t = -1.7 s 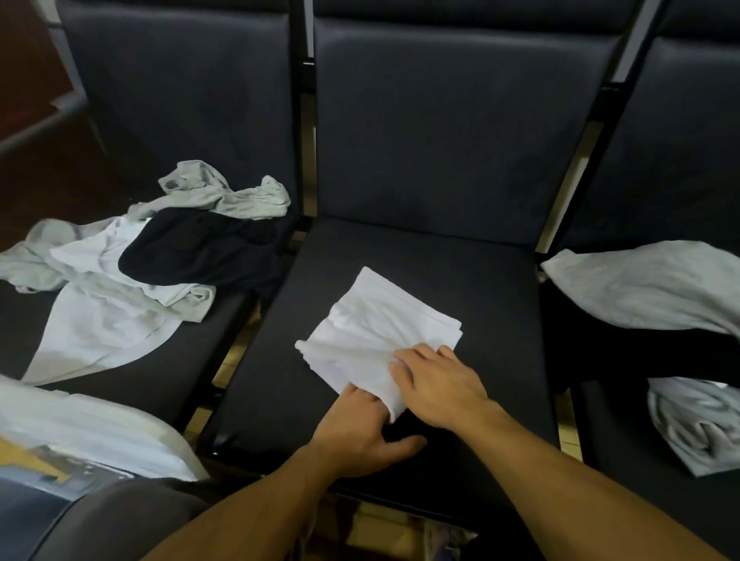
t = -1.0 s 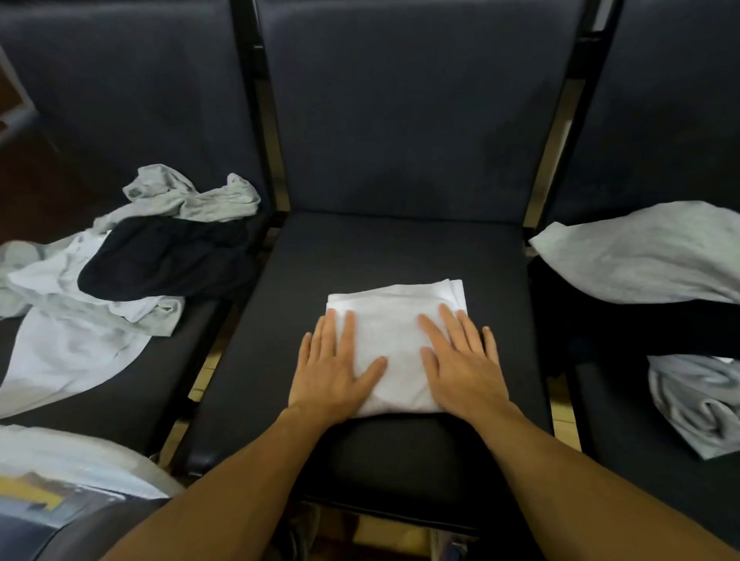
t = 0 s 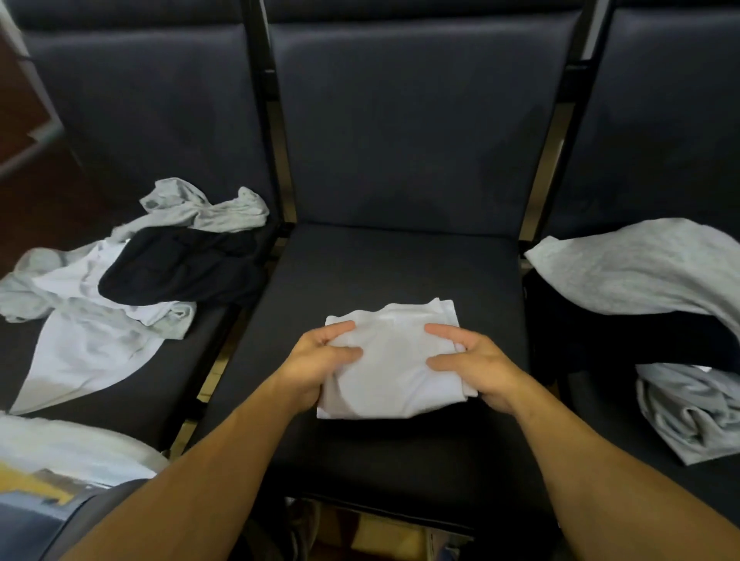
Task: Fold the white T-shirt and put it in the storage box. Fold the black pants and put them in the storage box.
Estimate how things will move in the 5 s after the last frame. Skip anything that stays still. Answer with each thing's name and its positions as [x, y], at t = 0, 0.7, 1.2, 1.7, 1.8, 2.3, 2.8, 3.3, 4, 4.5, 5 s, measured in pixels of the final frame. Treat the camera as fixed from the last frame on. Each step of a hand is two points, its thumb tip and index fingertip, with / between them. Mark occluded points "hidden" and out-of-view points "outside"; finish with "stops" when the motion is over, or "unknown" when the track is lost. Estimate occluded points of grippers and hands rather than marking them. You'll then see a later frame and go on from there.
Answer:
white T-shirt: [393, 361] [85, 387] outside outside outside outside outside outside hidden hidden hidden
black pants: [185, 266] [185, 266] [185, 266] [185, 266] [185, 266] [185, 266] [185, 266] [185, 266] [145, 249] [46, 240] [358, 370]
left hand: [363, 354]/[358, 326] [41, 398]/[34, 304] outside outside outside outside outside outside [98, 299]/[106, 302] [35, 138]/outside unknown
right hand: [424, 361]/[422, 326] [260, 360]/[237, 265] [18, 468]/outside outside outside outside outside outside [154, 252]/[156, 243] outside unknown

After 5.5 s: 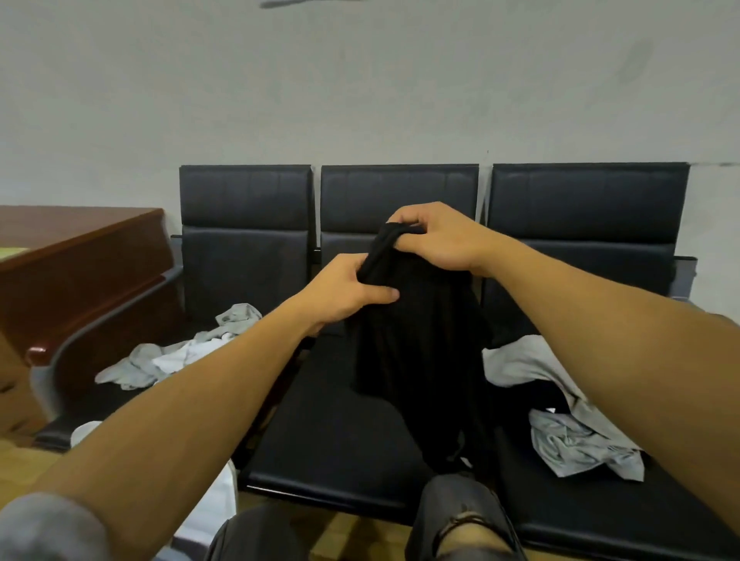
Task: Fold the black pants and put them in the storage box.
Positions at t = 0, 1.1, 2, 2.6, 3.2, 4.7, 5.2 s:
black pants: [419, 341] [394, 332] [399, 404] [400, 360] [387, 406] [376, 405] [383, 405]
left hand: [394, 295]/[397, 276] [303, 221]/[320, 227] [399, 357]/[383, 361] [337, 282]/[343, 296] [281, 351]/[289, 353] [323, 447]/[314, 450] [351, 385]/[343, 375]
right hand: [393, 237]/[380, 241] [459, 253]/[459, 252] [412, 246]/[404, 250] [474, 238]/[471, 256] [504, 301]/[495, 300] [473, 452]/[462, 449] [423, 402]/[425, 388]

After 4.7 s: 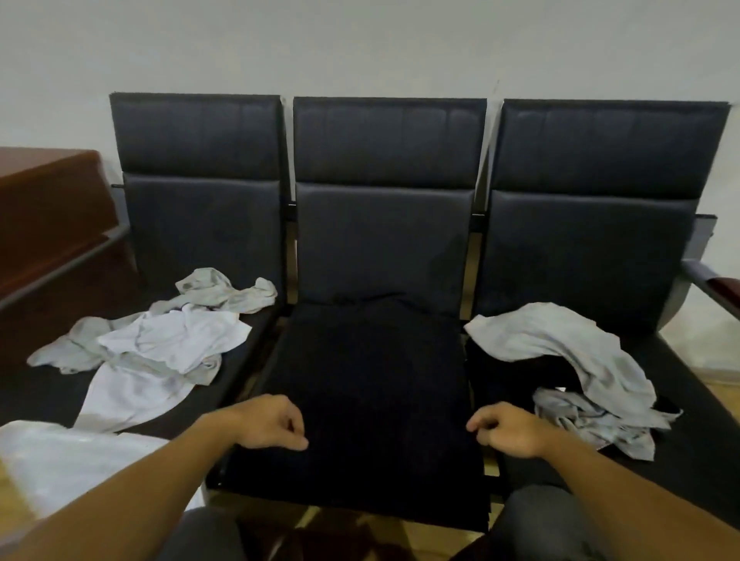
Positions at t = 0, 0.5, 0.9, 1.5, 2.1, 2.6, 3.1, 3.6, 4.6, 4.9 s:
black pants: [370, 399] [374, 397] [374, 388] [370, 382] [367, 284] [361, 376] [363, 386] [367, 396] [384, 386] [409, 394]
left hand: [306, 446]/[296, 448] [336, 361]/[327, 349] [334, 340]/[317, 318] [329, 305]/[325, 310] [293, 210]/[285, 215] [301, 436]/[296, 415] [306, 437]/[292, 444] [326, 392]/[322, 390] [348, 364]/[343, 363] [407, 358]/[410, 359]
right hand: [479, 442]/[466, 439] [418, 380]/[419, 363] [420, 346]/[433, 325] [417, 326]/[426, 324] [457, 232]/[462, 232] [432, 427]/[428, 401] [409, 429]/[412, 431] [410, 395]/[408, 389] [372, 447]/[362, 415] [394, 458]/[374, 435]

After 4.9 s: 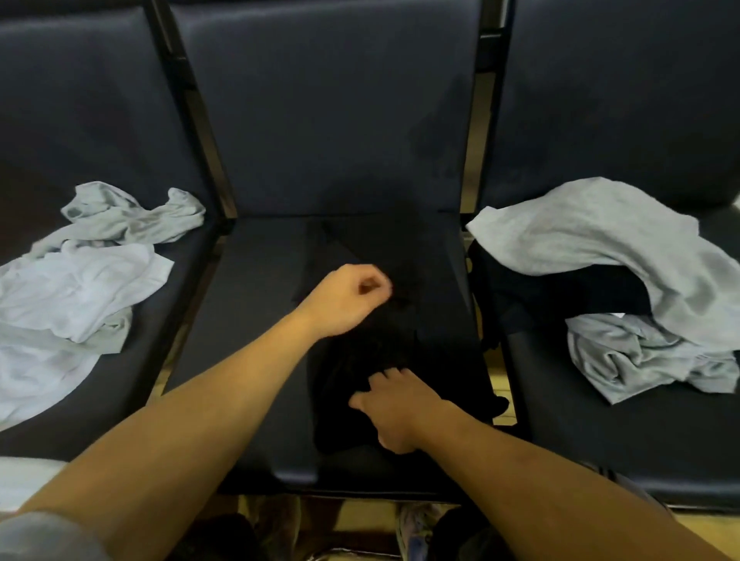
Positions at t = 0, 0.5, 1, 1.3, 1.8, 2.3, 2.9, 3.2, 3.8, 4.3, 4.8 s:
black pants: [393, 341] [332, 341] [315, 349] [319, 340] [302, 341] [310, 317] [324, 316] [326, 319] [302, 319] [246, 323] [311, 342]
left hand: [386, 292]/[391, 291] [340, 414]/[333, 372] [225, 381]/[236, 362] [259, 418]/[260, 369] [192, 325]/[210, 316] [207, 296]/[197, 286] [328, 351]/[315, 307] [329, 360]/[309, 315] [353, 384]/[308, 331] [349, 383]/[316, 386] [298, 376]/[293, 393]
right hand: [378, 427]/[350, 395] [373, 357]/[389, 368] [395, 326]/[398, 321] [400, 340]/[412, 335] [418, 282]/[417, 291] [422, 268]/[433, 257] [399, 307]/[400, 276] [406, 315]/[422, 277] [382, 280]/[380, 258] [290, 343]/[267, 332] [334, 333]/[325, 331]

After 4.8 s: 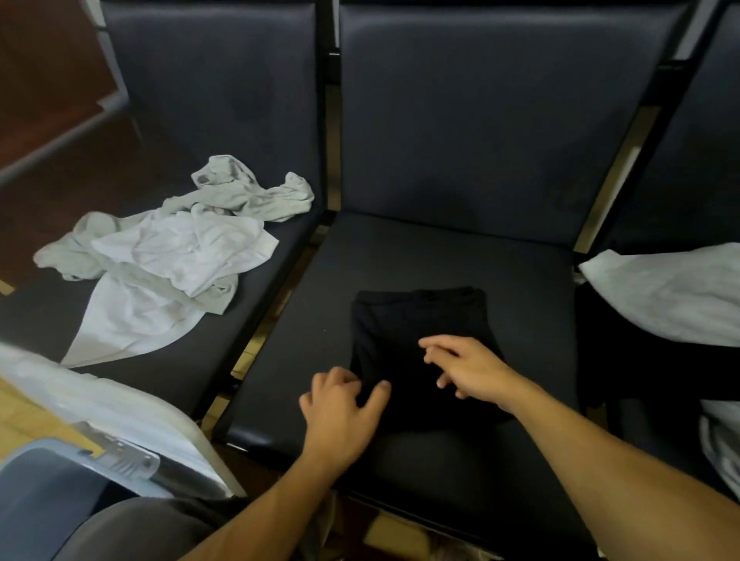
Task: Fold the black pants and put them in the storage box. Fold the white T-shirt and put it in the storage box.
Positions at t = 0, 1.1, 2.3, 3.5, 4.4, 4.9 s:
black pants: [419, 353] outside outside outside hidden hidden
white T-shirt: [188, 246] [188, 246] [188, 246] [188, 246] [188, 246] [211, 244]
left hand: [390, 382]/[375, 397] [129, 415]/[149, 318] outside outside [206, 318]/[216, 326] [192, 233]/[193, 221]
right hand: [429, 347]/[417, 342] [318, 444]/[324, 326] outside/[20, 542] outside [217, 320]/[207, 328] [235, 256]/[240, 256]

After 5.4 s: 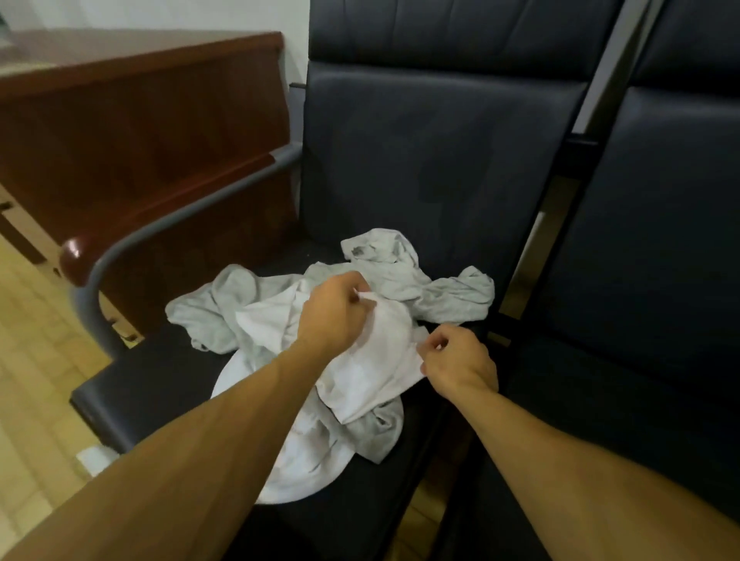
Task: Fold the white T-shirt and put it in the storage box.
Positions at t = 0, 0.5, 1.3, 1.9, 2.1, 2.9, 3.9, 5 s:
white T-shirt: [364, 353] [536, 143] hidden hidden hidden hidden hidden hidden
left hand: [367, 297]/[370, 293] outside unknown
right hand: [423, 340]/[426, 349] outside unknown

